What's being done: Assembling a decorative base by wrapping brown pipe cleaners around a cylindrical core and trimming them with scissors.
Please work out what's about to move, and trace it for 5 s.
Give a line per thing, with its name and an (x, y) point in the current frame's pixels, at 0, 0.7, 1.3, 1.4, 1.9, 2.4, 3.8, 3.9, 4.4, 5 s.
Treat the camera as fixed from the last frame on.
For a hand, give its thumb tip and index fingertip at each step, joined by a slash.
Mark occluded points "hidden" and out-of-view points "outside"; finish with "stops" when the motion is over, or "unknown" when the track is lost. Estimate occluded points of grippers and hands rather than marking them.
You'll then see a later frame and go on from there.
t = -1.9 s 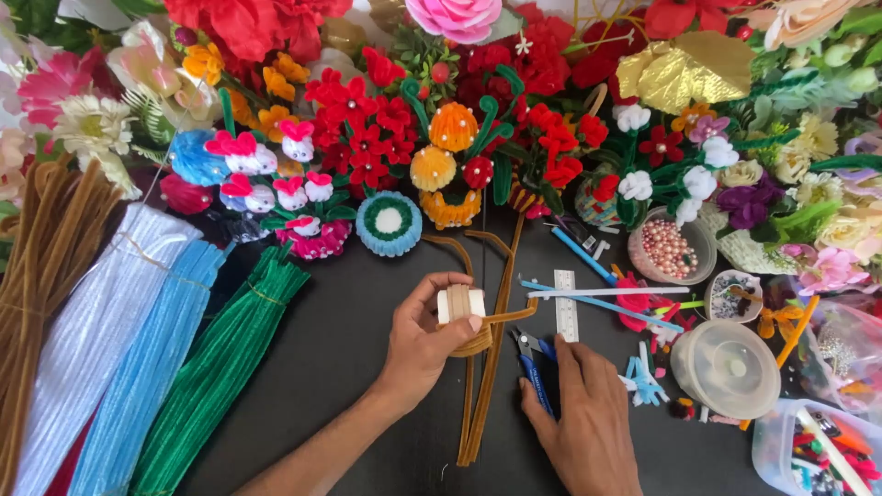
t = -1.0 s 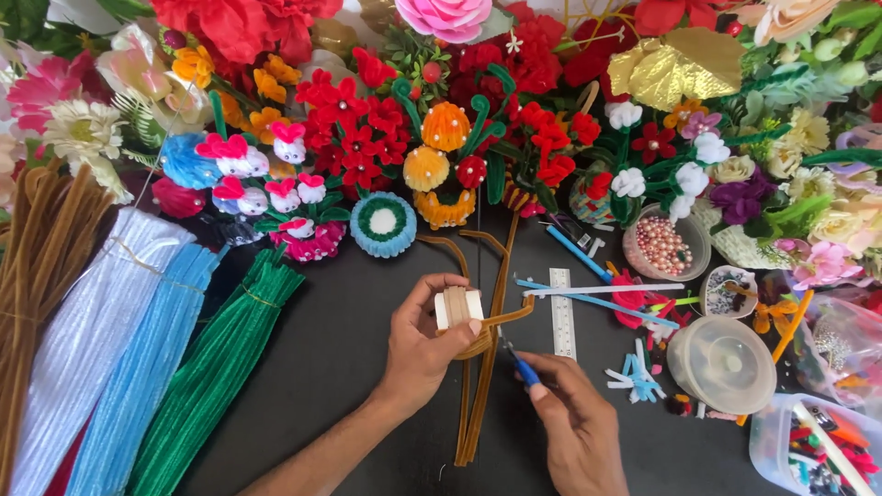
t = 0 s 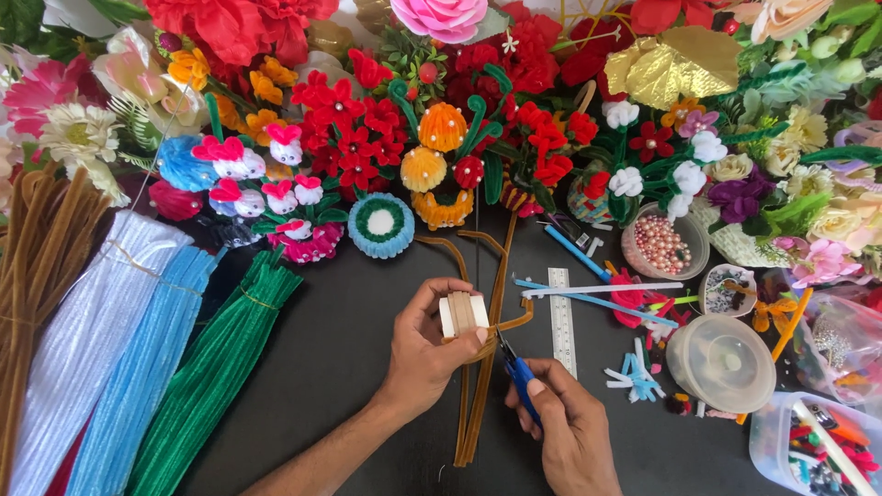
white cylindrical core wrapped in brown pipe cleaners: (464, 318) (466, 319) (462, 316) (463, 317) (464, 319) (465, 320) (476, 328) (476, 324) (472, 325) (468, 340)
left hand: (482, 330)/(471, 298) (486, 332)/(473, 298) (481, 328)/(468, 294) (482, 329)/(469, 295) (484, 331)/(472, 299) (487, 334)/(473, 301) (499, 351)/(491, 310) (497, 346)/(490, 301) (489, 336)/(492, 292) (495, 330)/(498, 325)
right hand: (535, 376)/(509, 377) (536, 380)/(514, 378) (532, 398)/(548, 356) (532, 396)/(549, 352) (498, 363)/(504, 336) (502, 355)/(502, 333) (505, 345)/(494, 352) (524, 339)/(516, 338) (531, 337)/(529, 319) (514, 336)/(524, 334)

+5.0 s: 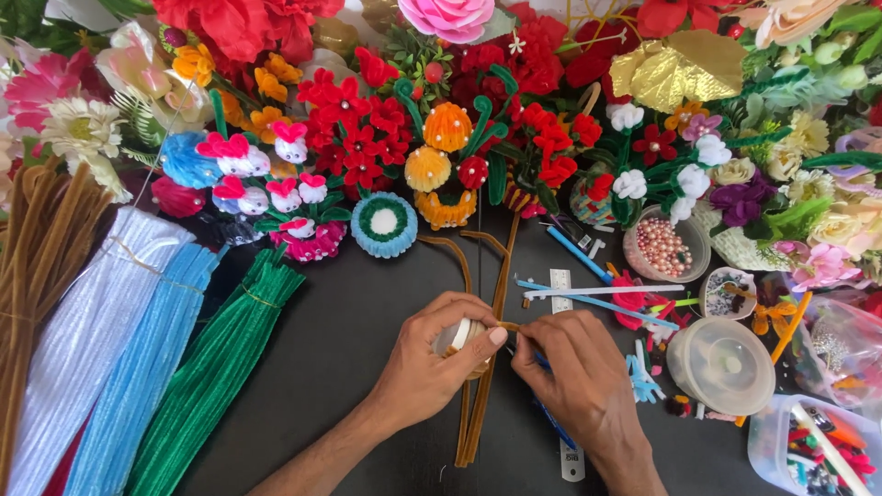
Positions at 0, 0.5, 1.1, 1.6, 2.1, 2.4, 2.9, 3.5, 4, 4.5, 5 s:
short brown pipe cleaner piece: (510, 327) (507, 326) (506, 325) (504, 334) (500, 348) (503, 338) (500, 325) (481, 328) (481, 328) (480, 329) (484, 337)
left hand: (499, 331)/(501, 326) (495, 327)/(500, 323) (492, 327)/(500, 326) (488, 329)/(495, 329) (495, 339)/(497, 345) (489, 329)/(497, 324) (493, 355)/(491, 290) (488, 339)/(498, 292) (497, 345)/(499, 297) (496, 341)/(500, 301) (501, 350)/(507, 315)
right hand: (517, 337)/(527, 335) (507, 344)/(518, 334) (517, 335)/(517, 323) (517, 340)/(511, 348) (509, 349)/(503, 364) (511, 349)/(509, 352) (515, 345)/(513, 335) (493, 359)/(496, 342) (502, 366)/(498, 353) (495, 368)/(493, 357) (512, 356)/(510, 338)

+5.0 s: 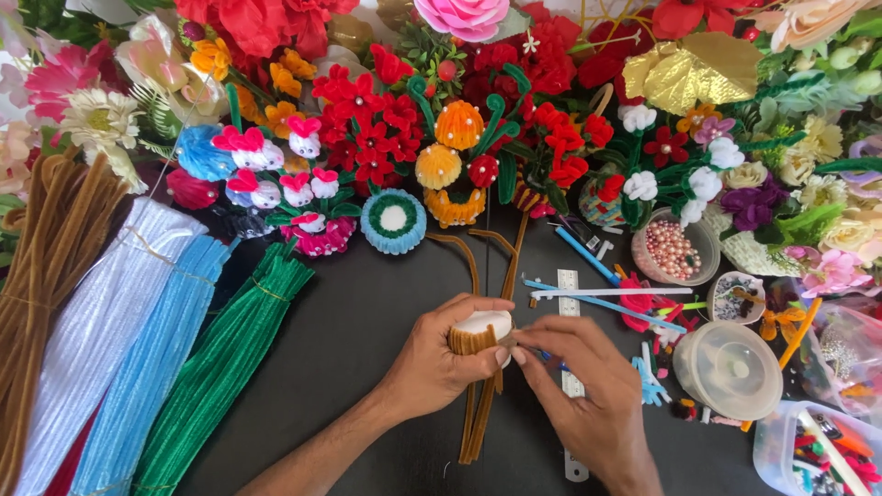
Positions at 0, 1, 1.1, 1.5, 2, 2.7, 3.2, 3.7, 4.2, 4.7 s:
white cylindrical core wrapped in brown pipe cleaners: (480, 333) (482, 346) (483, 346) (478, 330) (459, 310) (464, 312) (490, 336) (483, 328) (479, 317) (481, 315)
blue-handled cutters: (547, 358) (547, 358) (547, 358) (547, 358) (547, 358) (547, 358) (547, 358) (547, 358) (546, 365) (548, 380)
short brown pipe cleaner piece: (492, 335) (493, 352) (494, 351) hidden hidden hidden hidden (509, 344) (505, 329) (510, 325)
left hand: (508, 348)/(514, 314) (505, 363)/(513, 343) (509, 366)/(516, 344) (502, 341)/(510, 308) (474, 311)/(480, 277) (477, 312)/(480, 283) (501, 341)/(504, 309) (498, 339)/(498, 303) (492, 327)/(487, 291) (495, 325)/(486, 286)
right hand: (520, 354)/(518, 336) (505, 351)/(498, 348) (504, 346)/(502, 353) (512, 322)/(508, 305) (488, 342)/(478, 338) (490, 342)/(480, 338) (519, 347)/(510, 354) (528, 352)/(516, 338) (543, 398)/(570, 352) (547, 400)/(532, 363)

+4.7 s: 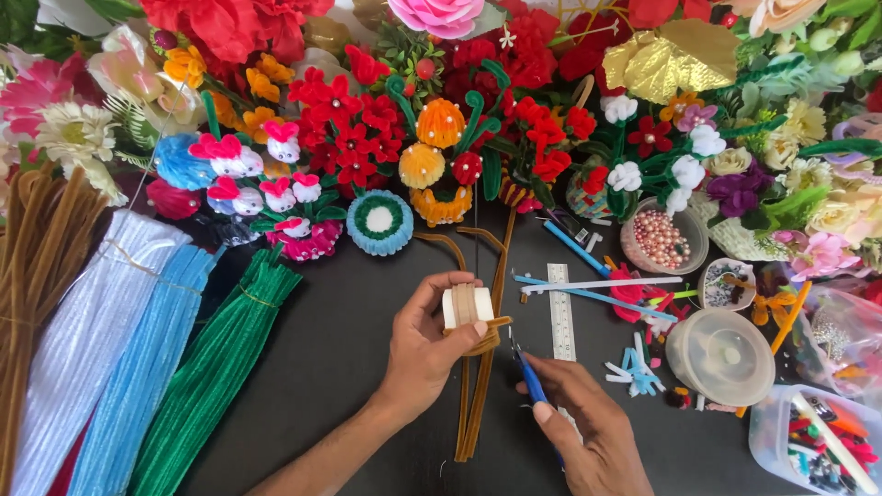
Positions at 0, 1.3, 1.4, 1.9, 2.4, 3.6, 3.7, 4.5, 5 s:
white cylindrical core wrapped in brown pipe cleaners: (467, 313) (479, 320) (480, 320) (474, 318) (475, 318) (479, 321) (482, 322) (438, 312) (410, 309)
blue-handled cutters: (531, 376) (535, 371) (535, 371) (572, 375) (552, 357) (516, 333) stops
long brown pipe cleaner: (464, 382) (464, 382) (464, 382) (464, 382) (464, 382) (464, 382) (464, 382) (464, 382) (460, 356)
left hand: (481, 323)/(472, 284) (495, 335)/(487, 297) (497, 335)/(489, 297) (491, 331)/(479, 292) (489, 331)/(479, 294) (498, 339)/(487, 295) (501, 342)/(491, 297) (460, 312)/(457, 272) (413, 286)/(440, 270)
right hand: (536, 395)/(522, 359) (543, 386)/(524, 385) (541, 387)/(523, 393) (558, 380)/(568, 360) (533, 378)/(568, 336) (510, 334)/(501, 337) (511, 333)/(500, 339) (456, 255)/(468, 237) (466, 246)/(463, 255)

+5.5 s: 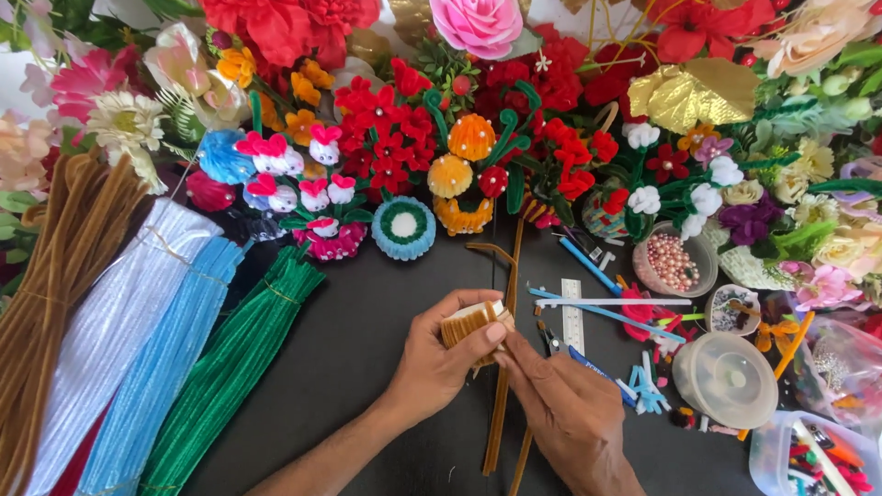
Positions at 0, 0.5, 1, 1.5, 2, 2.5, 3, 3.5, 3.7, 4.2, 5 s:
white cylindrical core wrapped in brown pipe cleaners: (475, 325) (496, 322) (500, 323) (494, 327) (499, 341) (497, 344) stops
long brown pipe cleaner: (525, 448) (525, 403) (527, 409) (514, 414) (459, 412) (455, 414) (455, 416) (463, 418) stops
left hand: (499, 327)/(504, 303) (524, 338)/(522, 301) (527, 341)/(527, 301) (522, 342)/(524, 310) (527, 358)/(530, 328) (528, 365)/(529, 339) (529, 365)/(530, 338) (528, 364)/(530, 341) (528, 365)/(530, 342) (527, 360)/(532, 343) (526, 365)/(529, 352)
right hand: (504, 367)/(513, 332) (527, 361)/(524, 340) (523, 363)/(525, 355) (512, 371)/(516, 362) (533, 344)/(523, 316) (523, 341)/(514, 341) (524, 340)/(513, 340) (522, 341)/(513, 340) (527, 341)/(516, 342) (528, 342)/(519, 332) (527, 354)/(513, 343)

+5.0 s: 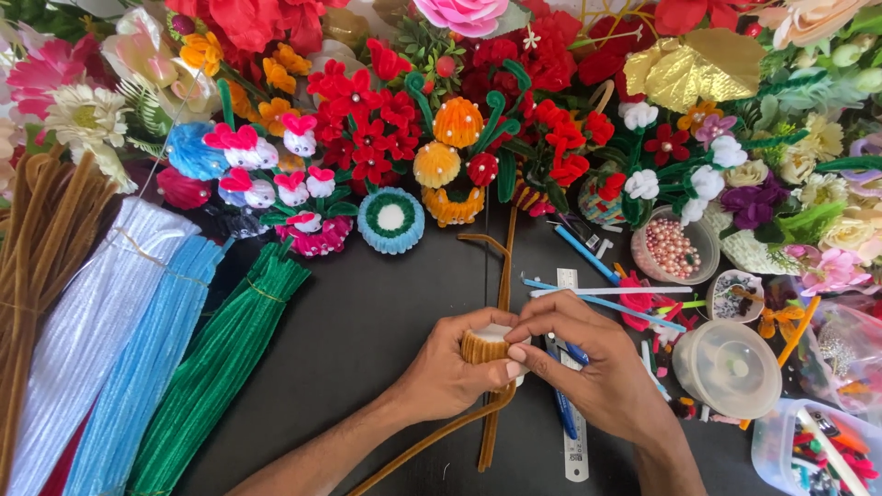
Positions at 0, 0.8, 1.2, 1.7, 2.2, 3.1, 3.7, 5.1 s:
white cylindrical core wrapped in brown pipe cleaners: (491, 346) (465, 316) (463, 319) (477, 320) (497, 336) (476, 318) (481, 317) (486, 321)
blue-handled cutters: (565, 353) (565, 353) (565, 353) (565, 353) (565, 353) (565, 353) (566, 369) (552, 385)
long brown pipe cleaner: (452, 424) (445, 412) (502, 435) (540, 428) (629, 437) (570, 333) (578, 333) (584, 338)
left hand: (519, 361)/(523, 348) (482, 318)/(487, 284) (478, 317)/(484, 283) (458, 302)/(488, 270) (514, 353)/(520, 306) (488, 318)/(489, 286) (498, 326)/(494, 285) (503, 335)/(499, 292)
right hand: (520, 351)/(506, 339) (501, 341)/(469, 353) (492, 350)/(476, 368) (497, 348)/(491, 345) (520, 358)/(513, 363) (558, 406)/(598, 375) (553, 406)/(597, 362) (555, 402)/(538, 392)

